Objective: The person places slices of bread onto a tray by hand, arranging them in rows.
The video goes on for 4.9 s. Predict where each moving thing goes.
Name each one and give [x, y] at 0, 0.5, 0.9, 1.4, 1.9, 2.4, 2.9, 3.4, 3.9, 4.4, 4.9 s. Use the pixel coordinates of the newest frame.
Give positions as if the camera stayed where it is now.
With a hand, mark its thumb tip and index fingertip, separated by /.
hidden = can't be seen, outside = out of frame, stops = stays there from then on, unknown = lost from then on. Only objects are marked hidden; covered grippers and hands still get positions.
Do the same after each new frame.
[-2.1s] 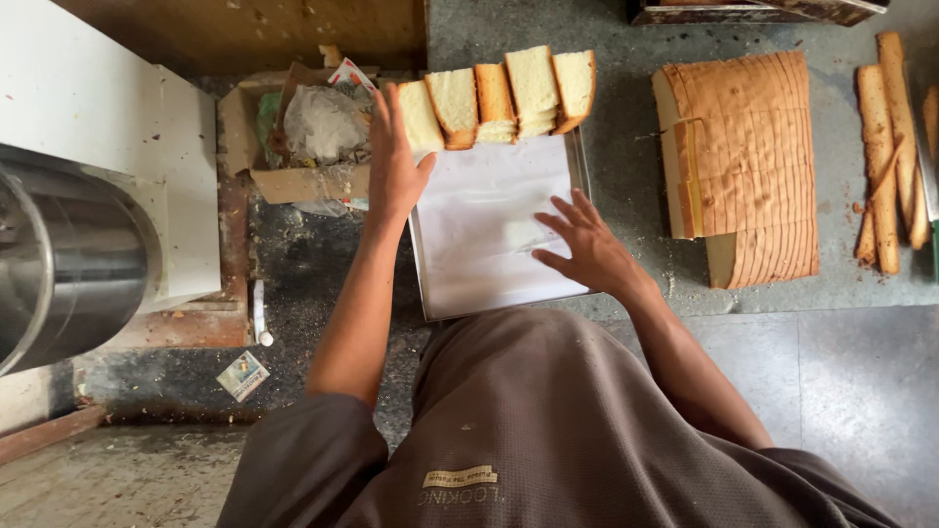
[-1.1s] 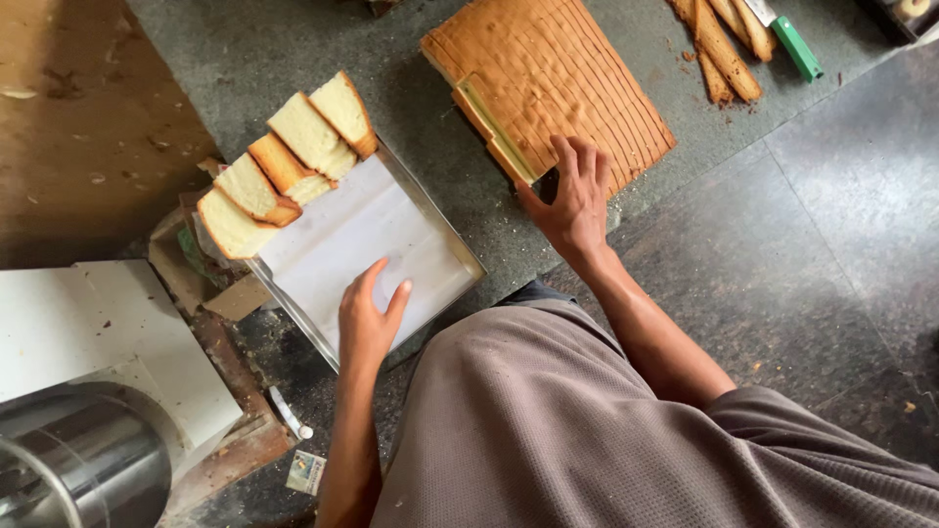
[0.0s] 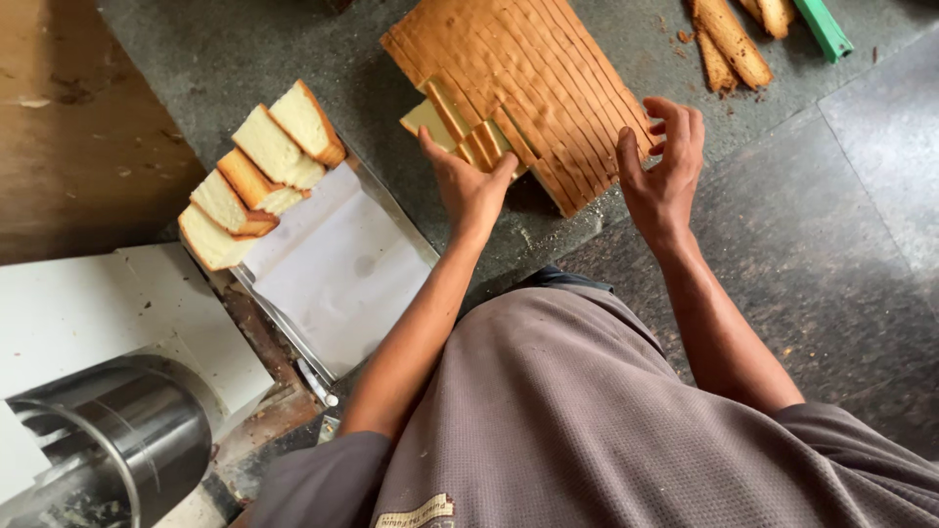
stack of square bread slices: [487, 144] [456, 217] [374, 229] [323, 240] [287, 284] [281, 264] [261, 274] stops
stack of square bread slices: [437, 110] [437, 110] [437, 110] [437, 110] [437, 110] [437, 110] [437, 110] [437, 110] [450, 134] [462, 122] [466, 101]
left hand: [508, 156]/[414, 132] [448, 236]/[397, 198] [413, 235]/[299, 203] [337, 224]/[290, 215] [249, 295]/[245, 276] [404, 338]/[371, 297] [397, 335]/[365, 295] [394, 277]/[372, 235] [453, 136]/[429, 143] [484, 91]/[412, 103] [488, 96]/[409, 78]
right hand: [628, 134]/[646, 109] [576, 150]/[589, 125] [417, 209]/[397, 194] [334, 200]/[350, 217] [298, 261]/[298, 251] [295, 240]/[304, 231] [315, 224]/[332, 190] [439, 166]/[458, 95] [554, 140]/[589, 98] [574, 133]/[604, 94] [602, 139]/[628, 107]

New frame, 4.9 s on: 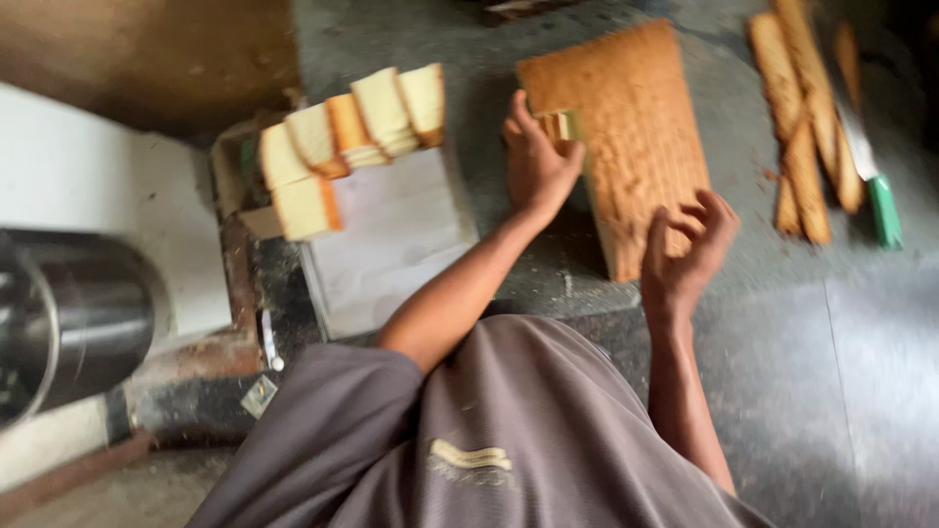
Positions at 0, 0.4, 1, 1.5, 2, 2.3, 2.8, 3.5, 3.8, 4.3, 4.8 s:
stack of square bread slices: [555, 132] [542, 157] [391, 191] [367, 189] stops
stack of rounded bread slices: [547, 82] [547, 82] [547, 82] [547, 82] [547, 82] [550, 64] [551, 61] [435, 165] [428, 180] [410, 167] [409, 164]
left hand: [574, 137]/[514, 93] [554, 161]/[471, 101] [308, 216]/[258, 199] [345, 239]/[297, 213] [324, 232]/[285, 206] [335, 212]/[285, 193] [319, 220]/[287, 213] [326, 236]/[293, 224] stops
right hand: [663, 211]/[698, 193] [618, 236]/[650, 217] [377, 197]/[399, 163] [373, 227]/[367, 159] [433, 161]/[452, 133] [518, 66]/[541, 23] [524, 60]/outside [436, 175]/[438, 175] [407, 226]/[427, 165] [387, 203]/[408, 156] [503, 181]/[530, 151]

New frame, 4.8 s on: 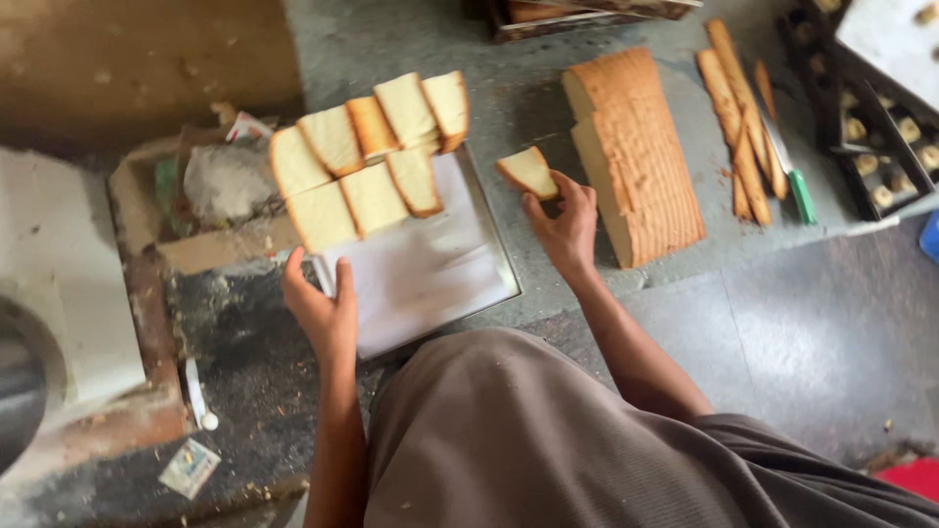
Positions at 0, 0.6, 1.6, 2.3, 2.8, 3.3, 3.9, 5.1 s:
single rounded bread slice: [528, 172] [572, 87] [515, 97] stops
stack of square bread slices: [599, 142] [599, 142] [599, 142] [599, 142] [599, 142] [599, 142] [578, 135] [549, 106]
left hand: [347, 263]/[299, 250] [349, 256]/[298, 250] [331, 264]/[281, 259] [329, 274]/[283, 270] [329, 274]/[284, 268] [330, 271]/[286, 265] [330, 271]/[287, 267] [323, 277]/[277, 274]
right hand: [530, 197]/[552, 170] [586, 81]/[574, 50] [532, 104]/[538, 74] [547, 105]/[551, 67] [541, 97]/[537, 61] [560, 138]/[574, 111] [573, 142]/[566, 108] [562, 107]/[552, 78]

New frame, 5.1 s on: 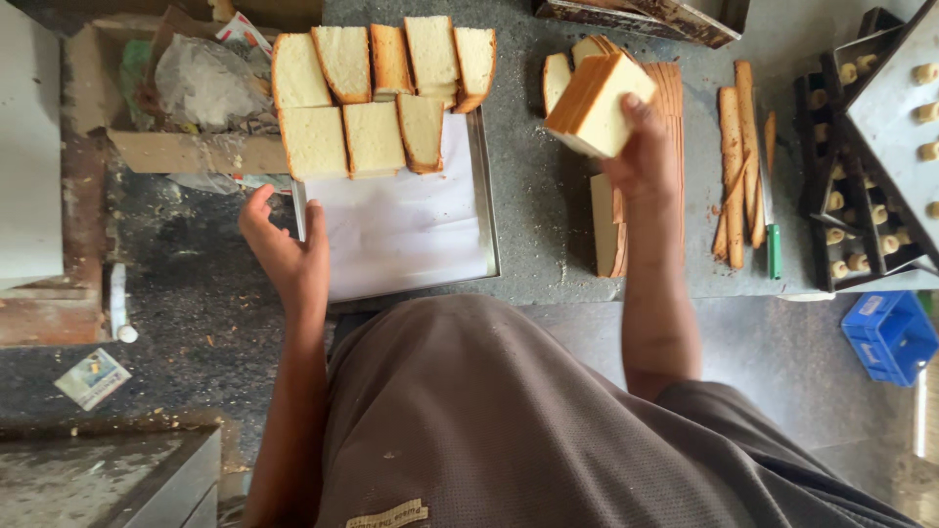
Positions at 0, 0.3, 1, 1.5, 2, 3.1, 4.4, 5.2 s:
stack of square bread slices: [600, 104] [500, 155] [466, 132] [482, 135] stops
stack of square bread slices: [607, 201] [607, 201] [607, 201] [607, 201] [614, 190] [519, 159] [352, 206] [392, 199]
left hand: [318, 206]/[268, 187] [315, 204]/[267, 185] [324, 214]/[274, 191] [347, 202]/[303, 174] [349, 197]/[306, 171] [323, 209]/[290, 188] [315, 214]/[283, 188] [323, 204]/[288, 172]
right hand: [614, 108]/[609, 77] [505, 141]/[515, 132] [469, 129]/[482, 116] [481, 120]/[507, 97] [596, 186]/[603, 174] [525, 155]/[541, 103] [341, 252]/[350, 177] [598, 210]/[600, 197]

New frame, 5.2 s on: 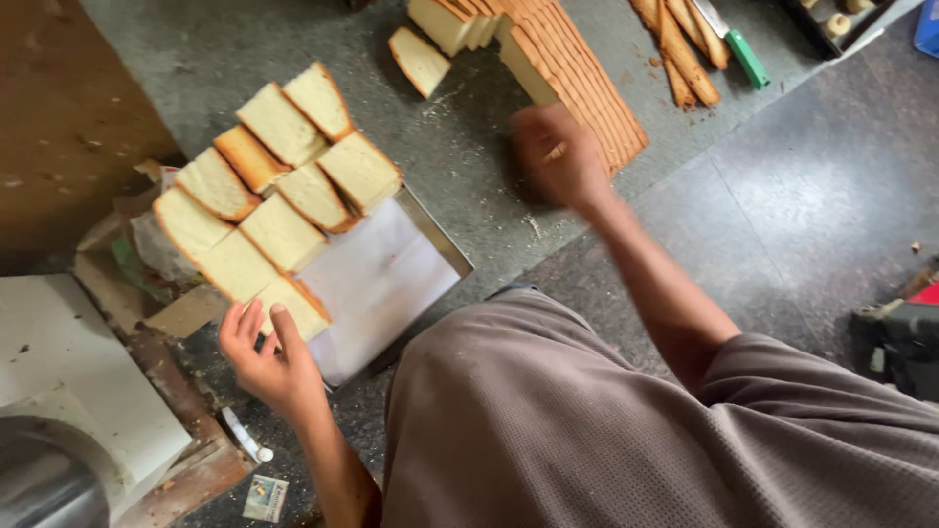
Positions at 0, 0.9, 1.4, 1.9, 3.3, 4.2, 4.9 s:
stack of rounded bread slices: [628, 135] [611, 125] [616, 126] [490, 135] [324, 285] stops
stack of square bread slices: hidden [607, 63] [607, 63] [607, 63] [612, 78] [602, 62] [344, 280]
left hand: [280, 310]/[238, 305] [391, 218]/[350, 197] [400, 211]/[359, 188] [256, 260]/[215, 258] [367, 246]/[324, 231] [317, 256]/[284, 244] [373, 305]/[326, 268]
right hand: [530, 135]/[520, 124] [595, 178]/[621, 95] [612, 157]/[645, 94] [499, 152]/[504, 120] [608, 112]/[626, 44] [611, 80]/[632, 24] [389, 254]/[398, 234]

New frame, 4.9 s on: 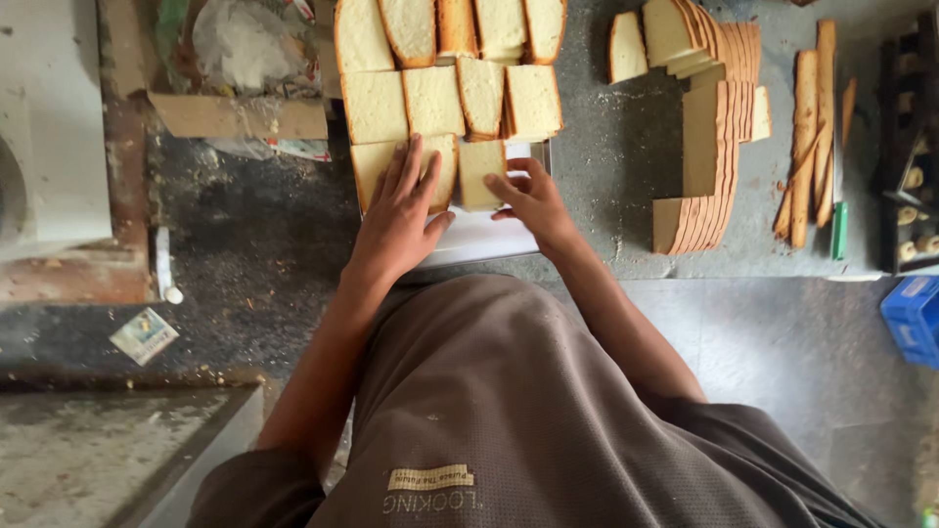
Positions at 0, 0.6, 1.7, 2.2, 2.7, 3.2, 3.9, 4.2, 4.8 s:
stack of square bread slices: [481, 175] [518, 174] stops
stack of square bread slices: [753, 113] [753, 113] [731, 108] [808, 135] [548, 173] [566, 177] stops
stack of rounded bread slices: [744, 51] [744, 51] [744, 51] [744, 51] [744, 51] [744, 51] [707, 56] [756, 50] [595, 153]
left hand: [450, 216]/[435, 153] [474, 226]/[469, 149] [525, 209]/[491, 135] [483, 194]/[444, 129] [466, 201]/[428, 144] [460, 190]/[429, 137] [500, 196]/[480, 142] [504, 206]/[475, 152] [524, 189]/[487, 129]
right hand: [491, 179]/[498, 168] [770, 107]/[785, 84] [694, 126]/[758, 75] [788, 140]/[797, 135] [542, 170]/[548, 168] [592, 145]/[610, 125] [695, 24]/[705, 12] [784, 26]/[784, 18] [627, 137]/[630, 113]

